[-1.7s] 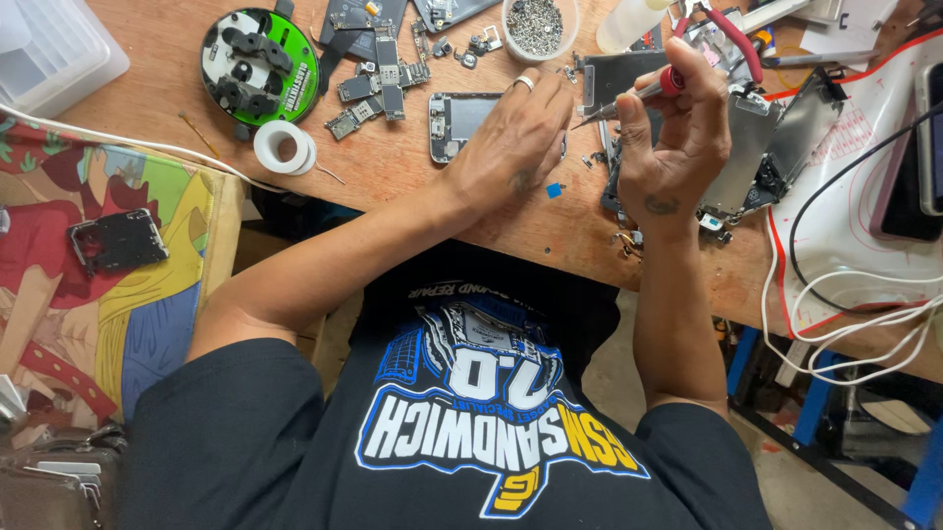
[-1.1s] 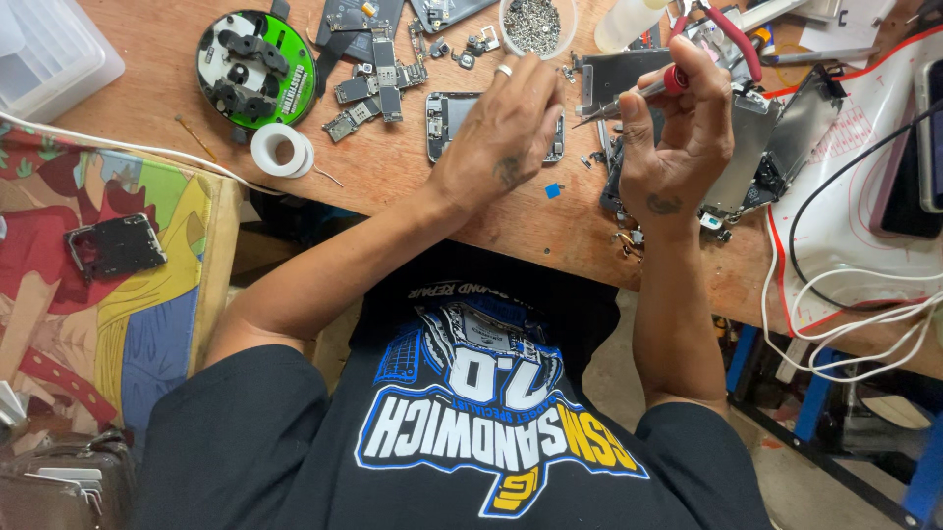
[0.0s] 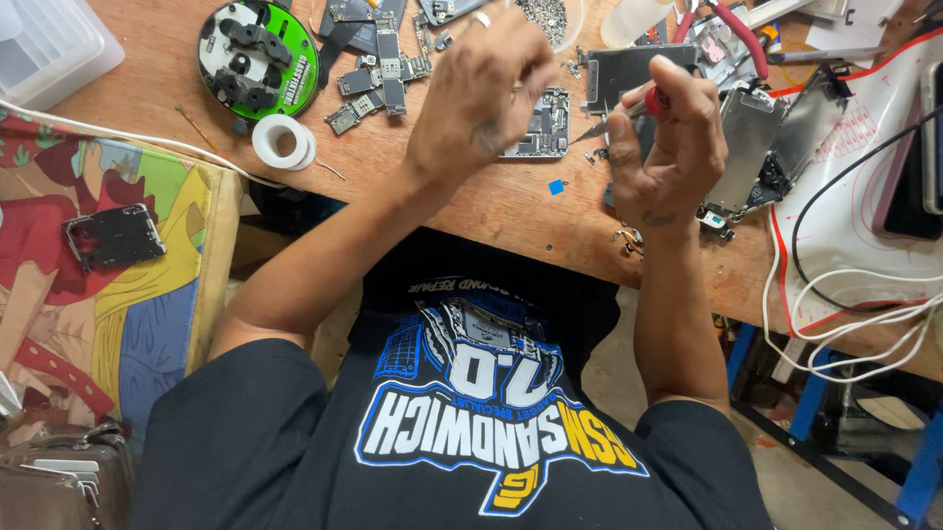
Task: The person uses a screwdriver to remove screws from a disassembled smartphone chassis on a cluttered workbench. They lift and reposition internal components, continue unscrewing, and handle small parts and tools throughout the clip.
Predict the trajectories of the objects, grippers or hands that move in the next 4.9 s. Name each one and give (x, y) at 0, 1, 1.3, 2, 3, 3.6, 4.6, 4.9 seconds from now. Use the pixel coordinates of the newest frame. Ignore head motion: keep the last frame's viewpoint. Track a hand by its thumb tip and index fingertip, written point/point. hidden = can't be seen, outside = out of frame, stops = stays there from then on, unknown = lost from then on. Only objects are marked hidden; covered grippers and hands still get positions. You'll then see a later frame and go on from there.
red-capped precision screwdriver: (625, 116) (597, 133) (596, 135) (597, 135) (592, 145) (597, 142) (599, 136) (620, 126)
left hand: (547, 62)/(535, 74) (550, 167)/(551, 135) (553, 167)/(551, 137) (554, 165)/(552, 134) (549, 157)/(554, 132) stops
right hand: (614, 111)/(660, 64) (574, 131)/(599, 105) (575, 136)/(599, 109) (580, 132)/(608, 107) (571, 144)/(601, 118) (579, 149)/(614, 112) (582, 148)/(628, 108) (615, 130)/(670, 88)

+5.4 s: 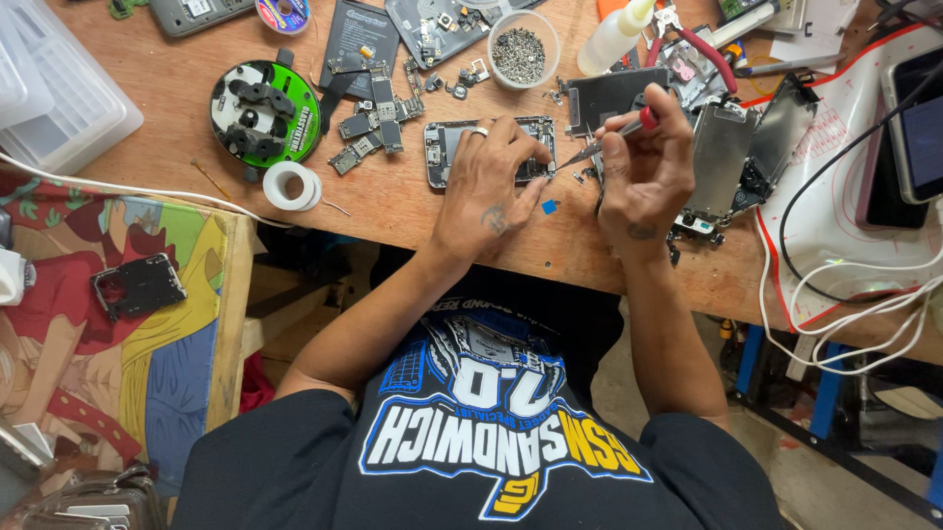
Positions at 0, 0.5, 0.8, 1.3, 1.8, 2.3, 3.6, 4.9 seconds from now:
right hand: (612, 135)/(653, 93) (627, 119)/(661, 81) (620, 124)/(661, 82) (616, 130)/(658, 87) (611, 137)/(652, 93) (591, 154)/(634, 113) (594, 153)/(640, 109) (619, 123)/(660, 82)

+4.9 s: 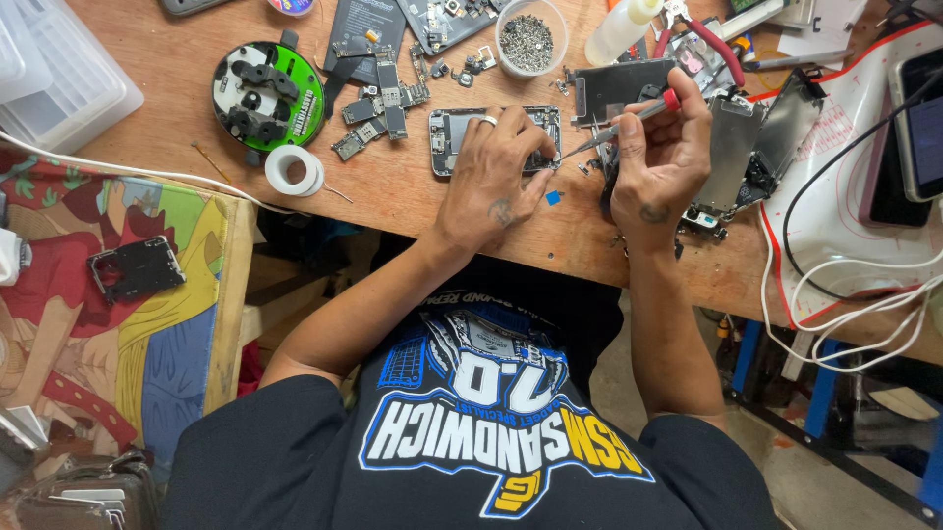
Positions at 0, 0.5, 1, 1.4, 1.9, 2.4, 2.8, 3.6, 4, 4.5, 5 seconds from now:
red-capped precision screwdriver: (619, 127) (622, 126) (631, 124) (646, 122) (644, 125) (622, 131) (621, 133) (611, 139) (612, 134) (623, 121) (613, 134)
left hand: (549, 176)/(547, 154) (551, 174)/(549, 154) (560, 175)/(552, 163) (564, 174)/(557, 171) (544, 48)/(535, 58) (551, 175)/(547, 120) (554, 165)/(549, 139) (545, 167)/(547, 145) (548, 166)/(548, 146) (550, 166)/(551, 143) (543, 174)/(549, 136)
right hand: (628, 115)/(672, 74) (632, 106)/(671, 67) (643, 109)/(690, 69) (659, 106)/(708, 73) (653, 110)/(706, 75) (622, 130)/(680, 89) (623, 130)/(682, 91) (609, 140)/(660, 99) (618, 128)/(665, 88) (617, 120)/(673, 76) (594, 139)/(656, 94)

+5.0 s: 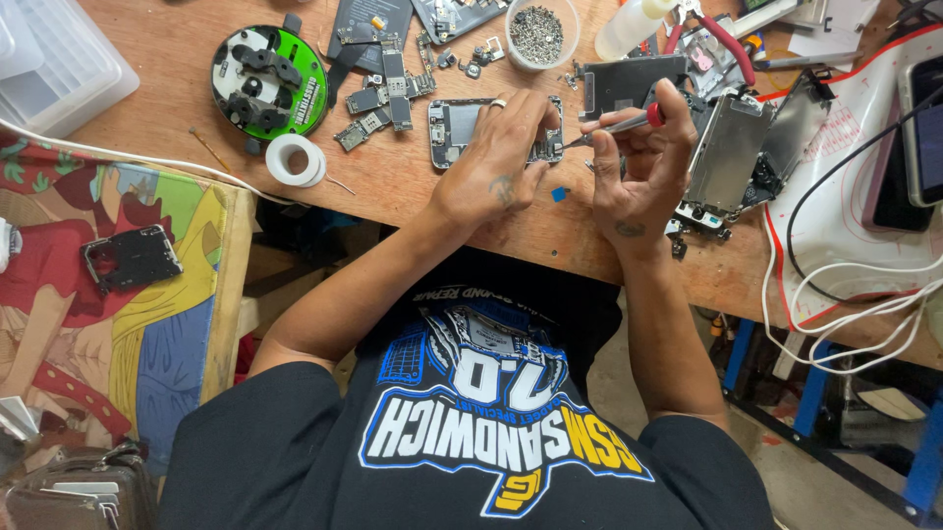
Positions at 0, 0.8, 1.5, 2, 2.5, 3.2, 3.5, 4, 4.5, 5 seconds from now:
red-capped precision screwdriver: (616, 128) (609, 137) (618, 128) (634, 125) (573, 140) (560, 139) (556, 137) (558, 138) (624, 119) (618, 130)
left hand: (543, 166)/(550, 128) (532, 173)/(551, 128) (548, 164)/(547, 133) (547, 168)/(545, 136) (545, 167)/(547, 124) (542, 166)/(543, 119) (538, 171)/(544, 120) (533, 168)/(541, 120) (551, 170)/(546, 136) (556, 176)/(545, 148)
right hand: (596, 132)/(663, 87) (589, 143)/(646, 99) (602, 132)/(664, 91) (620, 130)/(695, 85) (558, 155)/(576, 113) (555, 155)/(570, 113) (556, 155)/(564, 118) (564, 139)/(561, 114) (628, 99)/(617, 106) (606, 120)/(632, 113)

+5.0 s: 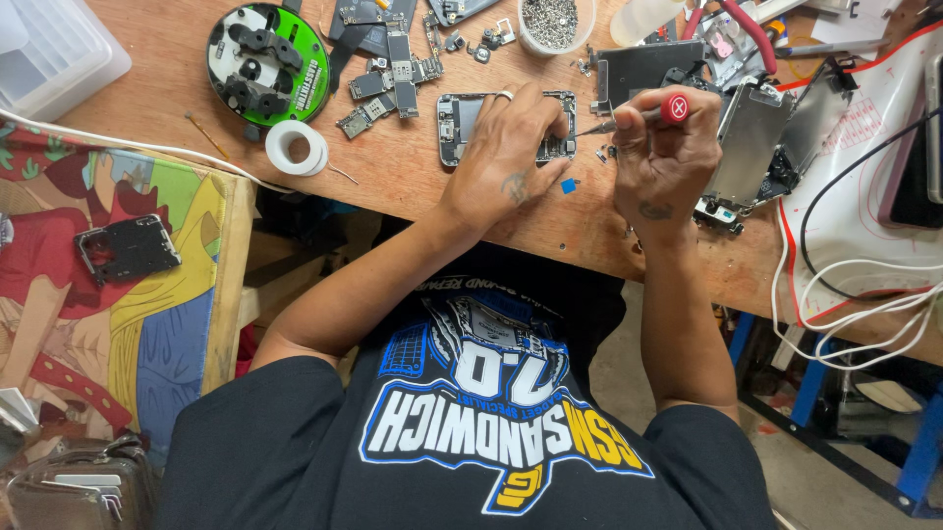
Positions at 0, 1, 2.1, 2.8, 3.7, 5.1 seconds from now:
red-capped precision screwdriver: (634, 121) (630, 125) (598, 128) (581, 131) (571, 153) (587, 148)
open smartphone chassis: (507, 128) (504, 132) (507, 133) (516, 182) (521, 184) (532, 181)
left hand: (566, 167)/(556, 137) (563, 161)/(559, 137) (529, 161)/(507, 90) (524, 135)/(518, 127) (521, 135)/(518, 136) (533, 140)/(535, 116)
right hand: (622, 110)/(649, 103) (620, 115)/(648, 108) (570, 138)/(585, 124) (557, 129)/(575, 109) (554, 147)/(567, 113) (565, 129)/(609, 107)

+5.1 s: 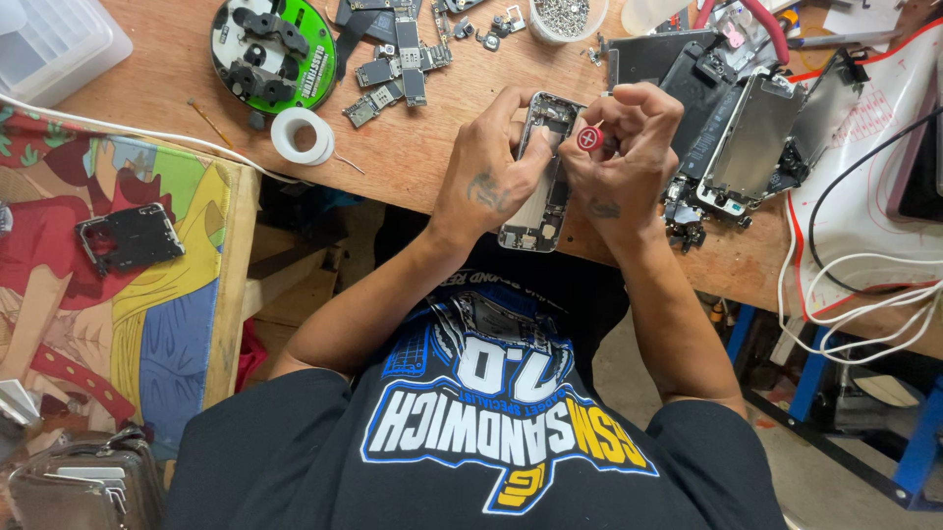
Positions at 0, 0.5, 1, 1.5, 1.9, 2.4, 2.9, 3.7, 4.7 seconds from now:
red-capped precision screwdriver: (598, 138) (596, 139) (599, 127) (601, 119) (595, 112) (589, 111) (695, 91) (637, 107) (636, 113)
left hand: (542, 130)/(544, 105) (538, 127)/(556, 95) (537, 124)/(554, 97) (535, 121)/(550, 98) (531, 127)/(570, 103) (558, 107)/(567, 91) (558, 94)/(550, 104) (563, 89)/(547, 98) (558, 82)/(546, 104)
right hand: (575, 118)/(623, 95) (576, 124)/(630, 93) (582, 113)/(616, 91) (581, 111)/(598, 97) (575, 115)/(591, 96) (570, 116)/(583, 96) (718, 77)/(703, 69) (614, 104)/(683, 70) (608, 109)/(675, 75)

